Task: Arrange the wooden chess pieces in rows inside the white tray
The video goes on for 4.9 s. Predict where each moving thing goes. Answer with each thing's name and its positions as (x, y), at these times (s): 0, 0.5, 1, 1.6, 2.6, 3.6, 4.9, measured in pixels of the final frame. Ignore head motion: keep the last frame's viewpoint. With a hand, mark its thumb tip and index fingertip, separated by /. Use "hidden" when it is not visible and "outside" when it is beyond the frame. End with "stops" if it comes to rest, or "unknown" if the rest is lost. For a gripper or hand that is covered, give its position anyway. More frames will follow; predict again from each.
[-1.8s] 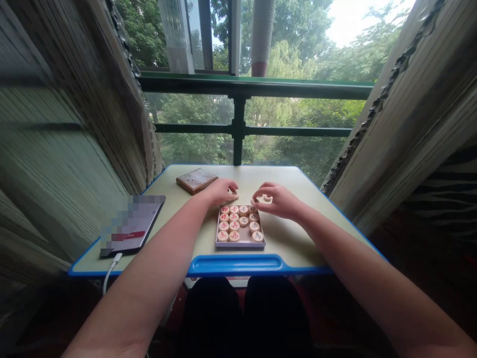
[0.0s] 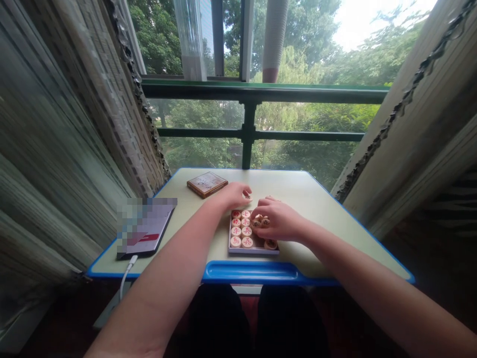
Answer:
round wooden chess piece: hidden (248, 197) (252, 196) (251, 195) (260, 197) (264, 209) (258, 233)
left hand: (251, 201)/(251, 194) (251, 200)/(251, 193) (255, 199)/(254, 193) (254, 199)/(254, 192) (261, 207)/(266, 195) (255, 198)/(262, 191) (257, 197)/(263, 193)
right hand: (257, 228)/(252, 222) (257, 226)/(252, 222) (270, 226)/(263, 225) (273, 218)/(265, 223) (265, 203)/(262, 200) (266, 213)/(265, 208) (261, 238)/(261, 231)

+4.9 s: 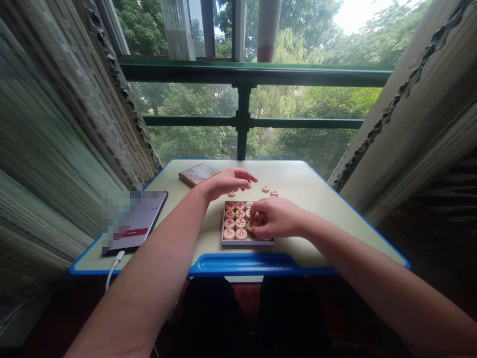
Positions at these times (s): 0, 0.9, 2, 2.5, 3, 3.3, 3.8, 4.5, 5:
white square tray: (247, 224) (247, 224) (247, 224) (247, 224) (247, 224) (247, 224) (247, 224) (247, 224) (239, 218)
round wooden chess piece: (265, 189) (265, 189) (265, 189) (265, 189) (265, 189) (265, 189) (266, 190) (265, 192) (253, 200)
left hand: (251, 188)/(257, 183) (253, 191)/(256, 186) (253, 190)/(254, 187) (253, 190)/(254, 188) (242, 191)/(246, 190) (240, 197)/(242, 199) (231, 203)/(233, 203) (230, 202)/(230, 201) (223, 197)/(225, 198)
right hand: (255, 230)/(255, 223) (255, 232)/(253, 226) (253, 231)/(252, 228) (255, 229)/(248, 228) (269, 182)/(263, 178) (269, 189)/(267, 185) (266, 190)/(266, 188) (262, 193)/(264, 189) (250, 203)/(253, 197)

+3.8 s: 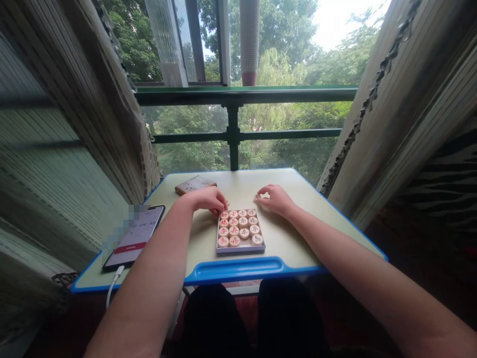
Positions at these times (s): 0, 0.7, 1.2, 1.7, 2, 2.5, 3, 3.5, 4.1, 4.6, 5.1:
white square tray: (240, 231) (240, 231) (233, 226) (232, 224) (237, 227) stops
round wooden chess piece: (257, 198) (256, 200) (244, 208) (237, 223) (237, 225) (237, 227) hidden hidden hidden hidden hidden
round wooden chess piece: hidden hidden hidden hidden hidden hidden hidden (264, 200) (255, 198) (242, 193) (243, 193)
left hand: (225, 212)/(227, 212) (224, 211)/(224, 211) (217, 207)/(219, 208) (217, 207)/(219, 208) (218, 207)/(219, 208) (217, 208)/(219, 208) (218, 209)/(219, 209) (222, 207)/(224, 209) (226, 204)/(227, 201) (227, 200)/(234, 192) (227, 195)/(233, 195)
right hand: (257, 198)/(258, 196) (254, 200)/(256, 197) (242, 211)/(245, 205) (235, 228)/(240, 221) (236, 228)/(238, 220) (238, 226)/(238, 222) (255, 195)/(253, 196) (265, 201)/(261, 200) (254, 199)/(253, 196) (253, 199)/(245, 187) (243, 193)/(240, 192)

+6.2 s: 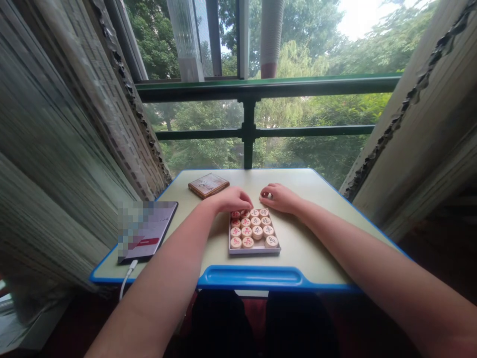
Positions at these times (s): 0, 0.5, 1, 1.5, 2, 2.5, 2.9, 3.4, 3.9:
round wooden chess piece: (265, 197) (272, 205) (258, 202) (252, 194) (251, 201) (257, 233) (258, 238) (257, 239) (257, 242)
left hand: (250, 207)/(252, 209) (238, 201)/(237, 206) (254, 197)/(256, 202) (254, 193)/(251, 196) (251, 198)/(250, 199) (247, 192)/(249, 194) (251, 197)/(253, 197) stops
right hand: (261, 198)/(261, 197) (271, 206)/(273, 205) (257, 206)/(261, 202) (251, 199)/(256, 196) (253, 203)/(254, 199) (261, 232)/(258, 225) (267, 242)/(260, 237) (268, 242)/(254, 240) (267, 239)/(262, 242)

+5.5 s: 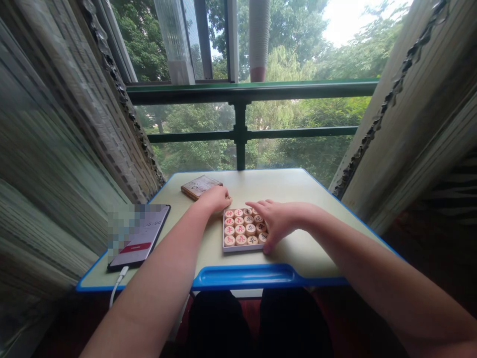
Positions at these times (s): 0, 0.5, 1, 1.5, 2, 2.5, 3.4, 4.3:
white square tray: (246, 231) (244, 219) (242, 215) stops
round wooden chess piece: hidden hidden (236, 191) (242, 192) (248, 189) (250, 189) (247, 184) (247, 185)
left hand: (232, 200)/(228, 200) (230, 193)/(228, 192) (237, 196)/(238, 190) (241, 196)/(242, 189) (250, 192)/(247, 189) (250, 194)/(249, 190) (248, 192)/(245, 185) (247, 190)/(246, 183)
right hand: (267, 255)/(246, 201) (262, 240)/(246, 191) (258, 234)/(250, 187) (256, 195)/(253, 191) (253, 192)/(248, 187) (253, 189)/(249, 186) (248, 185)/(250, 185) (246, 187)/(247, 186)

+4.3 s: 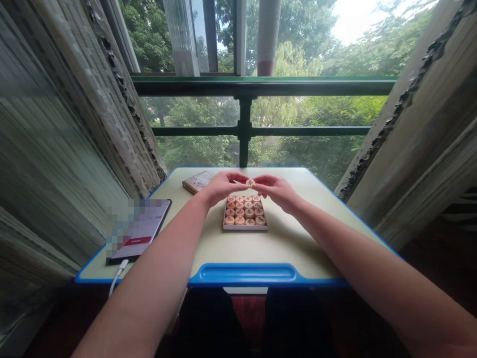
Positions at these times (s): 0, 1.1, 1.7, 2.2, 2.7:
round wooden chess piece: (250, 183) (251, 211) (251, 218) (252, 218) hidden
left hand: (251, 188)/(250, 181) (243, 181)/(246, 181) stops
right hand: (250, 186)/(251, 184) (253, 216)/(249, 211) (255, 223)/(251, 218) (255, 225)/(252, 218) (253, 213)/(254, 211)

